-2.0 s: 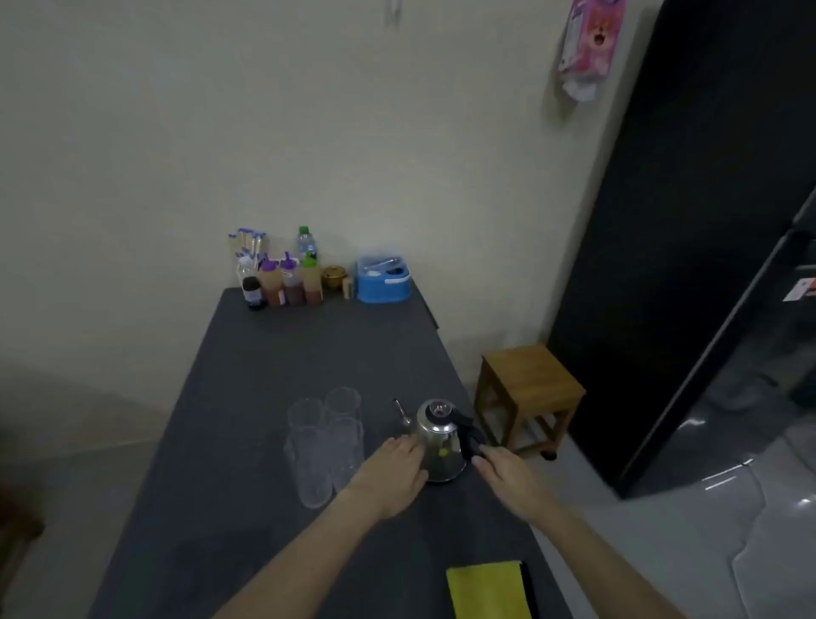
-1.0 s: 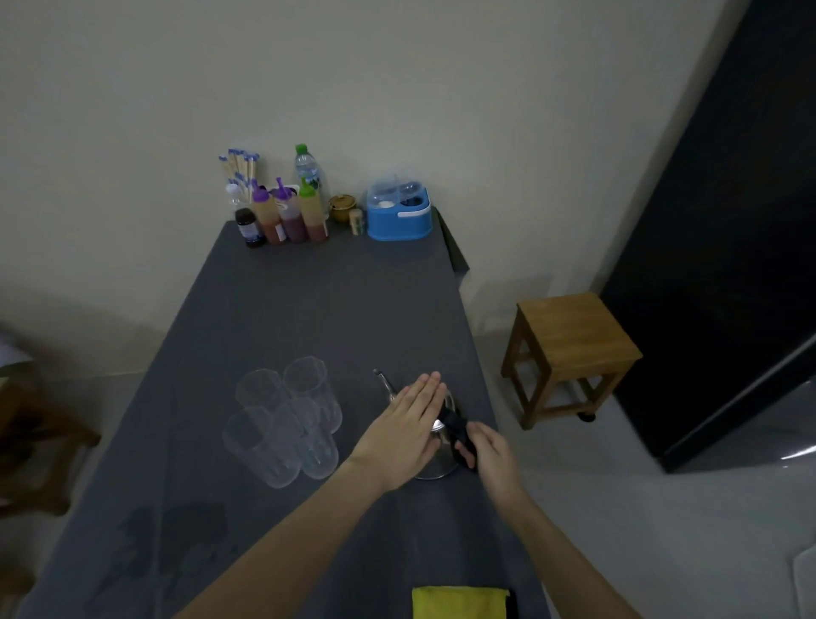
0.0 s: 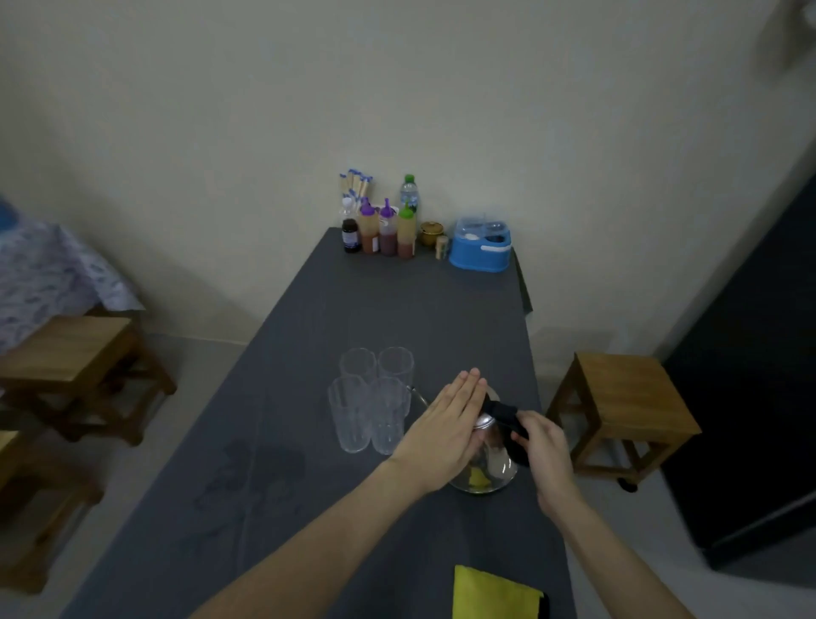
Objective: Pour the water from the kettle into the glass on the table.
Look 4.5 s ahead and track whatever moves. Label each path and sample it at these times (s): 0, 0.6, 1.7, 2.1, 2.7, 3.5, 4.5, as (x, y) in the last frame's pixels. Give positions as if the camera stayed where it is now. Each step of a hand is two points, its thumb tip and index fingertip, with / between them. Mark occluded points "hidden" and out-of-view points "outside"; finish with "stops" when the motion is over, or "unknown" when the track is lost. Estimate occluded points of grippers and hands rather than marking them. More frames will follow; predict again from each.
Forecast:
steel kettle with black handle: (485, 445) (477, 433) (483, 417) (484, 415) stops
left hand: (481, 424)/(480, 377) (450, 399)/(451, 357) (456, 388)/(448, 348) (452, 387)/(441, 344) (453, 382)/(440, 342) (450, 380)/(435, 338) (448, 383)/(434, 338)
right hand: (520, 413)/(504, 415) (500, 387)/(480, 398) (499, 363)/(487, 388) (494, 360)/(484, 385) (493, 353)/(485, 382) (486, 347)/(482, 376) (485, 349)/(478, 376)

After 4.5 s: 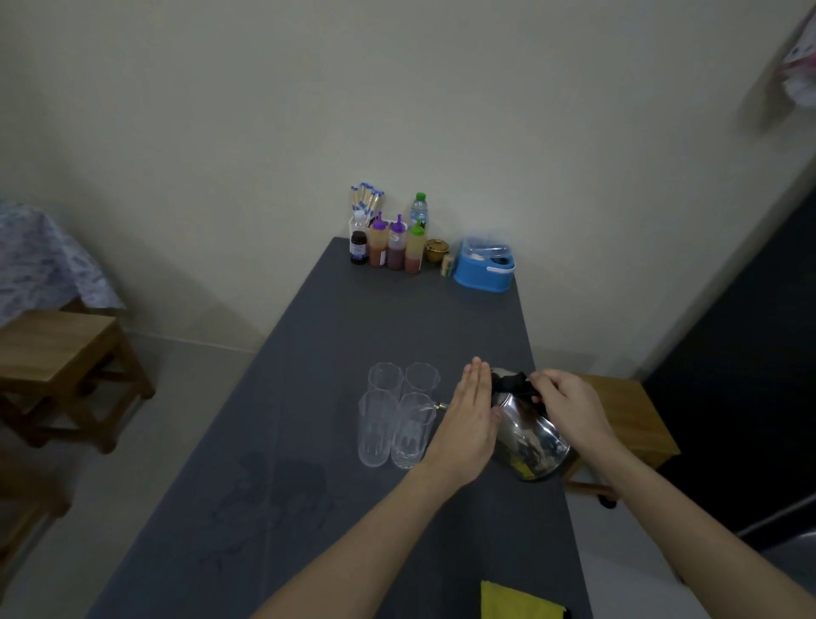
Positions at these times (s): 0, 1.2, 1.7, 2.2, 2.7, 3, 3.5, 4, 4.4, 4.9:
steel kettle with black handle: (525, 430) (492, 419) (486, 415) (485, 413) (487, 409) stops
left hand: (497, 403)/(482, 359) (467, 384)/(464, 341) (460, 391)/(441, 350) (457, 391)/(437, 347) (459, 381)/(439, 343) stops
right hand: (532, 372)/(527, 398) (514, 367)/(500, 384) (492, 358)/(491, 387) (489, 353)/(491, 383) (490, 349)/(491, 380) (493, 349)/(494, 380) (491, 349)/(492, 380) (491, 346)/(495, 378) (485, 350)/(487, 379) (488, 346)/(488, 375)

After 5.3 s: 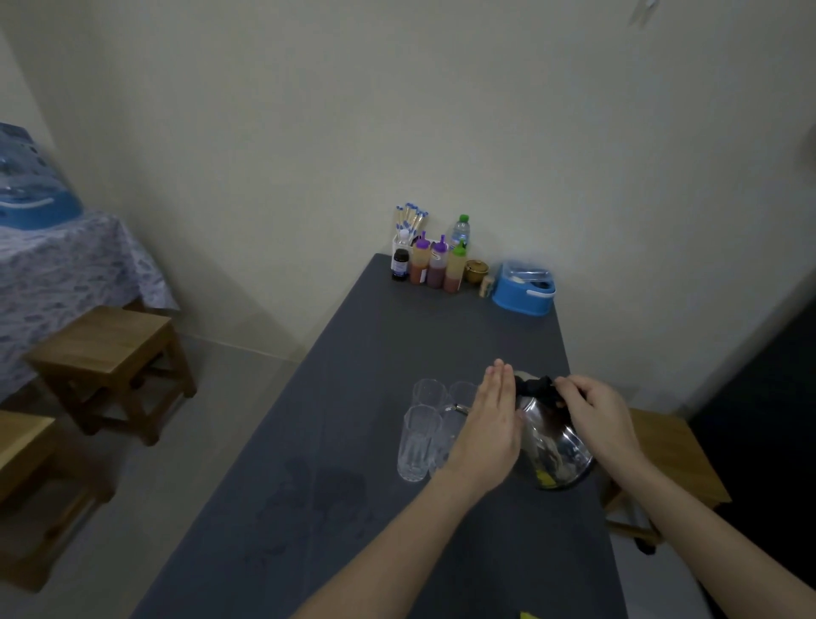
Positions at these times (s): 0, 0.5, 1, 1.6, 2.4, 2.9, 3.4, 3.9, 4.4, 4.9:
steel kettle with black handle: (551, 437) (561, 436) (568, 404) (566, 397) (563, 390) (561, 388) (563, 391) (563, 391) (567, 397) (536, 377)
left hand: (516, 405)/(504, 362) (542, 401)/(543, 359) (537, 376)/(525, 339) (533, 375)/(518, 341) (538, 367)/(513, 340) (533, 366)/(509, 340) (536, 369)/(511, 342) (538, 369)/(513, 340) (537, 366)/(526, 332) (508, 354)/(491, 321)
right hand: (557, 379)/(555, 407) (591, 390)/(575, 392) (576, 353)/(576, 379) (566, 344)/(565, 369) (558, 340)/(557, 362) (554, 337)/(556, 359) (557, 340)/(562, 365) (556, 339)/(559, 363) (575, 346)/(570, 370) (533, 328)/(533, 348)

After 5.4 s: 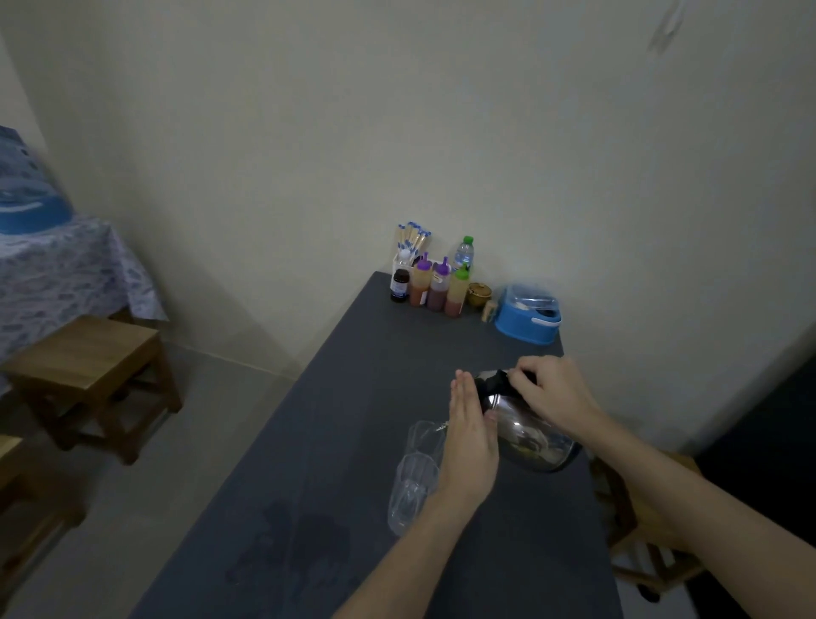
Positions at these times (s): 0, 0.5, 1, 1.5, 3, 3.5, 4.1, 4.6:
steel kettle with black handle: (528, 424) (526, 421) (526, 417) (524, 415) (516, 412) (517, 417) (524, 434) (568, 527)
left hand: (496, 409)/(465, 372) (487, 408)/(460, 373) (485, 406)/(458, 371) (483, 405)/(455, 370) (471, 406)/(443, 372) (474, 406)/(448, 369) (497, 412)/(480, 369) (583, 498)/(591, 454)
right hand: (509, 367)/(518, 392) (503, 366)/(512, 390) (500, 364)/(510, 386) (499, 364)/(510, 383) (483, 364)/(503, 384) (491, 367)/(505, 387) (529, 385)/(532, 408) (631, 508)/(615, 524)

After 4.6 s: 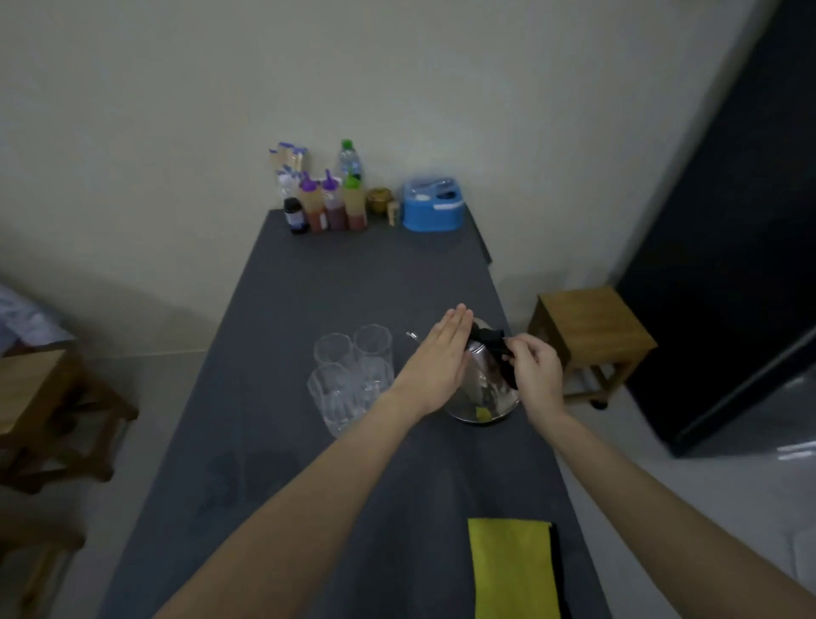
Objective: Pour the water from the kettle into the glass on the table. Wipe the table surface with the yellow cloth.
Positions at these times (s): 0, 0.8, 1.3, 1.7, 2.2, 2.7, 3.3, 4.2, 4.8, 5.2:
steel kettle with black handle: (481, 376) (498, 422) stops
yellow cloth with black trim: (515, 572) (515, 572) (524, 595) (511, 595) (314, 598) (186, 557) (199, 468) (308, 523) (188, 491) (195, 526)
left hand: (465, 347)/(466, 307) (505, 420)/(509, 374) (451, 513)/(452, 468) (370, 613)/(365, 565) outside/(133, 595) (134, 611)/(141, 575) (137, 616)/(140, 573) (143, 585)/(137, 553) stops
right hand: (507, 340)/(500, 358) (542, 408)/(529, 422) (482, 576)/(485, 542) (481, 595)/(491, 544) outside/(304, 560) (185, 591)/(179, 535) (208, 468)/(209, 436) (315, 519)/(317, 487) (186, 490)/(195, 462) (202, 534)/(199, 503)

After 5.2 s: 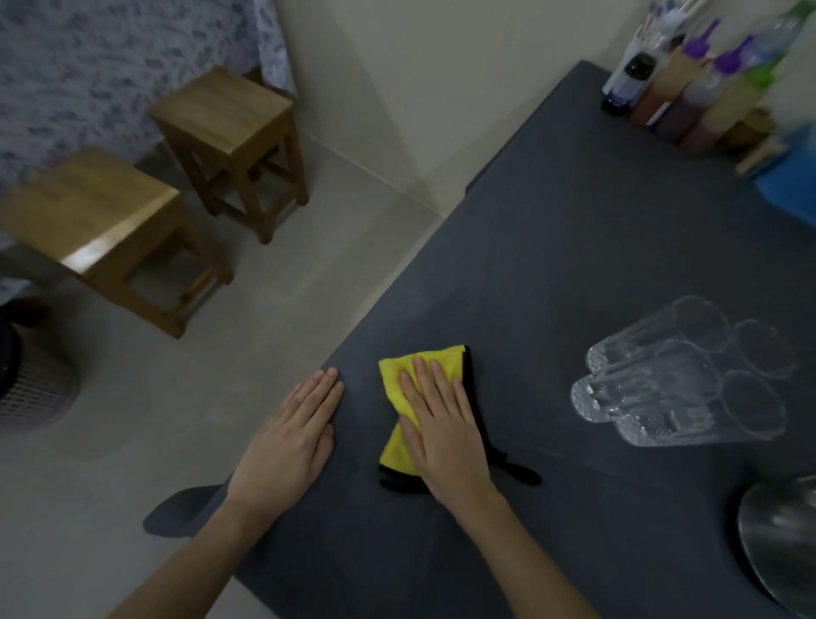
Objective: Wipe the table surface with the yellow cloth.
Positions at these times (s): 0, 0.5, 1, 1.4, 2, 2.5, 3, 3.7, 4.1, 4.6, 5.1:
yellow cloth with black trim: (427, 416) (543, 489) (508, 345) (398, 326) (533, 498) (503, 409) (424, 332) (562, 509) (520, 428) (504, 287) (411, 429)
left hand: (334, 423)/(338, 384) (340, 429)/(347, 389) stops
right hand: (405, 411)/(408, 372) (525, 480)/(530, 439) (487, 328)/(501, 301) (371, 312)/(375, 288) (518, 491)/(515, 446) (479, 393)/(489, 355) (398, 326)/(408, 294) (539, 505)/(541, 457) (495, 407)/(514, 378) (484, 265)/(502, 255) (378, 429)/(384, 394)

